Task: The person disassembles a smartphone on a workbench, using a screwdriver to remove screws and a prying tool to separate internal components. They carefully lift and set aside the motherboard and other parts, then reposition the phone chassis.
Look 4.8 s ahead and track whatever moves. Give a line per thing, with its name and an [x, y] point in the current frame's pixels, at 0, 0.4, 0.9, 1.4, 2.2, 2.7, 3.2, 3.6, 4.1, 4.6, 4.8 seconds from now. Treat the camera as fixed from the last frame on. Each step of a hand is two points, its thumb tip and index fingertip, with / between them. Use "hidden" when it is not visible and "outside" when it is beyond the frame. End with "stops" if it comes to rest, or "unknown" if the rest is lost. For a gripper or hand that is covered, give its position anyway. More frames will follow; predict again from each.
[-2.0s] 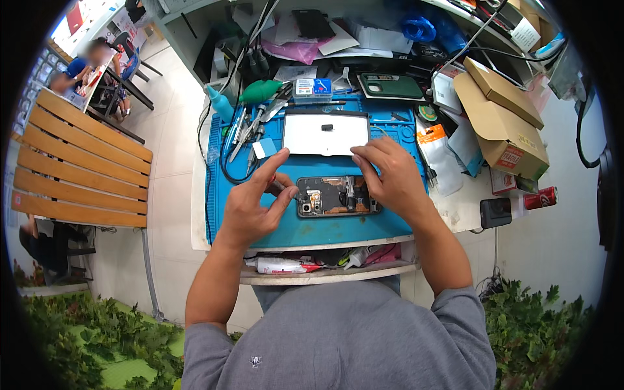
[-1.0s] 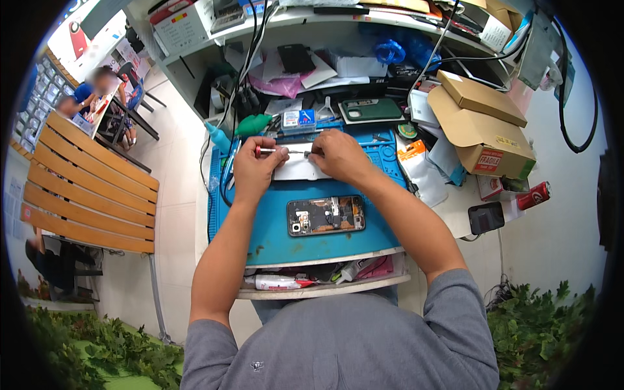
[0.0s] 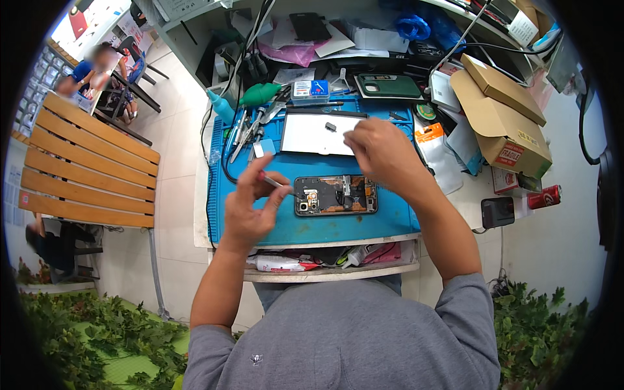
silver precision screwdriver with red cap: [279, 185] [287, 186] [298, 188] [305, 181] [307, 185] [303, 207] [299, 229] [307, 224] [303, 188] [298, 182] [296, 183]
left hand: [287, 188]/[269, 152] [299, 193]/[286, 159] [301, 197]/[309, 172] [306, 193]/[323, 162] [305, 196]/[323, 166] [294, 215]/[305, 196] [305, 238]/[323, 235] [310, 234]/[335, 230] [302, 197]/[318, 167] [299, 193]/[316, 158] [300, 194]/[315, 159]
right hand: [352, 145]/[351, 143] [379, 188]/[374, 179] [379, 189]/[375, 178] [362, 213]/[357, 198] [348, 225]/[345, 187] [368, 217]/[362, 173] [368, 221]/[362, 178] [367, 220]/[361, 176] [366, 217]/[364, 175] [352, 215]/[349, 189] [345, 211]/[339, 188]

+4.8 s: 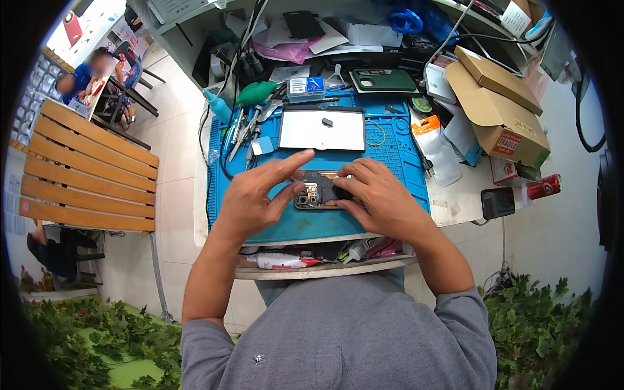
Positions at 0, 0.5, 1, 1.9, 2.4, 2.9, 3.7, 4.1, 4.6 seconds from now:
silver precision screwdriver with red cap: [293, 179] [280, 178] [274, 186] [289, 185] [284, 179] [287, 182] [282, 185] [269, 180] [273, 194]
left hand: [297, 191]/[311, 154] [295, 185]/[279, 142] [287, 189]/[270, 148] [296, 194]/[305, 157] [287, 190]/[300, 150] [290, 189]/[303, 152] [290, 192]/[291, 145] [281, 183]/[258, 137] [289, 199]/[275, 155]
right hand: [343, 206]/[336, 183] [322, 201]/[315, 184] [336, 143]/[337, 138] [372, 159]/[369, 152] [386, 168]/[382, 162] [362, 186]/[358, 177] [335, 192]/[331, 181] [306, 191]/[304, 183] [330, 133]/[329, 122]

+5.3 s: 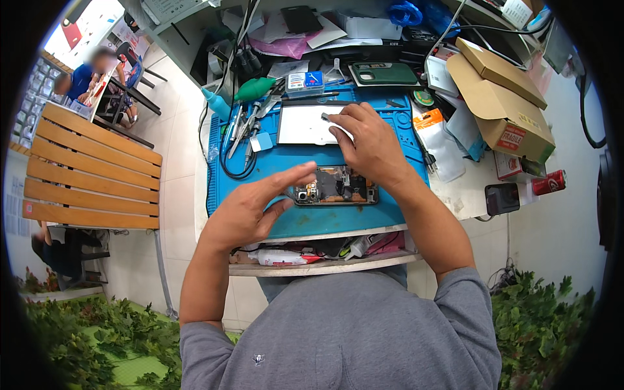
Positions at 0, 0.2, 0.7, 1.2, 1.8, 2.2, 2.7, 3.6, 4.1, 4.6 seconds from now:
silver precision screwdriver with red cap: [289, 193] [283, 189] [279, 190] [283, 191] [280, 189] [271, 180] [264, 178] [279, 189] [276, 172] [293, 169]
left hand: [298, 207]/[311, 163] [291, 199]/[302, 159] [286, 197]/[298, 157] [288, 201]/[304, 158] [291, 199]/[287, 146] [283, 184]/[251, 139] [281, 182]/[247, 142] [294, 195]/[266, 154] [294, 179]/[264, 137] [306, 176]/[287, 135]
right hand: [334, 131]/[333, 121] [334, 133]/[332, 124] [326, 145]/[323, 140] [322, 158]/[318, 150] [317, 172]/[312, 164] [305, 194]/[299, 185] [334, 123]/[331, 110] [346, 121]/[345, 101] stops

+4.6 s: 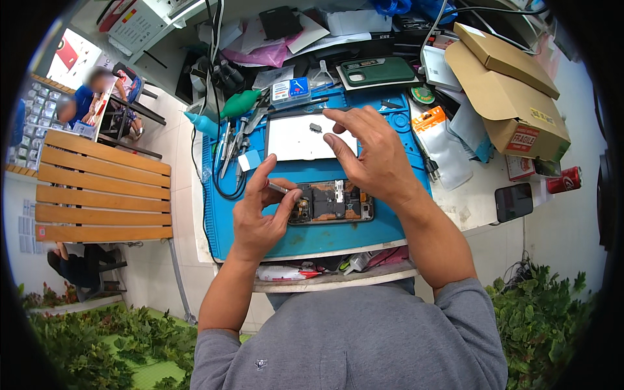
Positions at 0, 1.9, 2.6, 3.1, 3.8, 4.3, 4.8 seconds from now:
silver precision screwdriver with red cap: [281, 189] [288, 188] [287, 187] [290, 186] stops
left hand: [296, 194]/[270, 155] [296, 196]/[293, 153] [299, 193]/[294, 151] [303, 193]/[300, 153] [300, 196]/[307, 154] [302, 197]/[305, 154] [299, 196]/[298, 150]
right hand: [331, 138]/[329, 116] [328, 217]/[327, 203] [330, 216]/[333, 198] [329, 213]/[331, 200] [329, 210]/[333, 207] [328, 210]/[330, 203] [329, 214]/[330, 202]

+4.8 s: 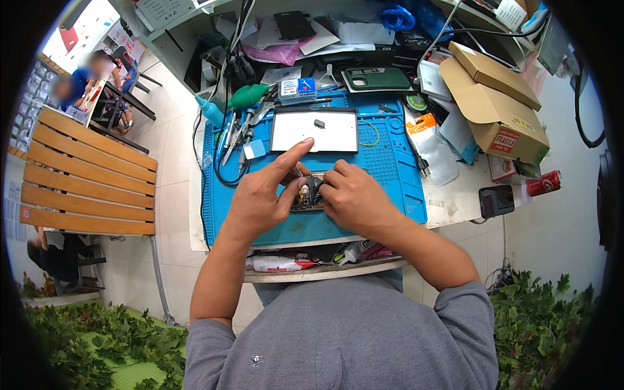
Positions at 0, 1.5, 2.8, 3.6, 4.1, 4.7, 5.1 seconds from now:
left hand: [302, 184]/[308, 139] [302, 182]/[308, 138] [304, 181]/[311, 139] [305, 181]/[313, 138] [302, 184]/[311, 140] [303, 183]/[310, 141] [299, 181]/[286, 138]
right hand: [327, 205]/[328, 194] [330, 195]/[327, 183] [331, 194]/[327, 185] [328, 201]/[328, 195] [329, 190]/[328, 178] [335, 185]/[336, 172] [326, 184]/[322, 172]

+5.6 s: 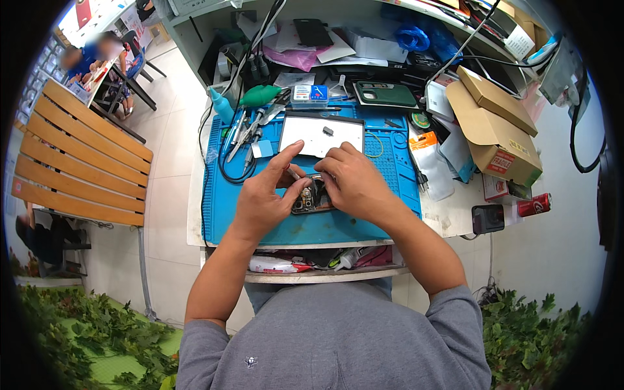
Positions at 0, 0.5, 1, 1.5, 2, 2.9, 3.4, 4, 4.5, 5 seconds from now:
silver precision screwdriver with red cap: [295, 175] [293, 174] [301, 115] [297, 114] [284, 150] [290, 171] [292, 173] [308, 175] stops
left hand: [307, 183]/[298, 140] [303, 179]/[294, 137] [309, 113]/[296, 98] [305, 111]/[290, 95] [293, 150]/[278, 113] [302, 177]/[295, 142] [304, 181]/[300, 143] [313, 184]/[329, 149] [306, 184]/[326, 149] [309, 190]/[323, 152]
right hand: [325, 179]/[321, 173] [327, 186]/[324, 179] [333, 189]/[335, 179] [323, 139]/[324, 129] [333, 135]/[332, 132] [344, 191]/[326, 183] [346, 191]/[329, 183] stops

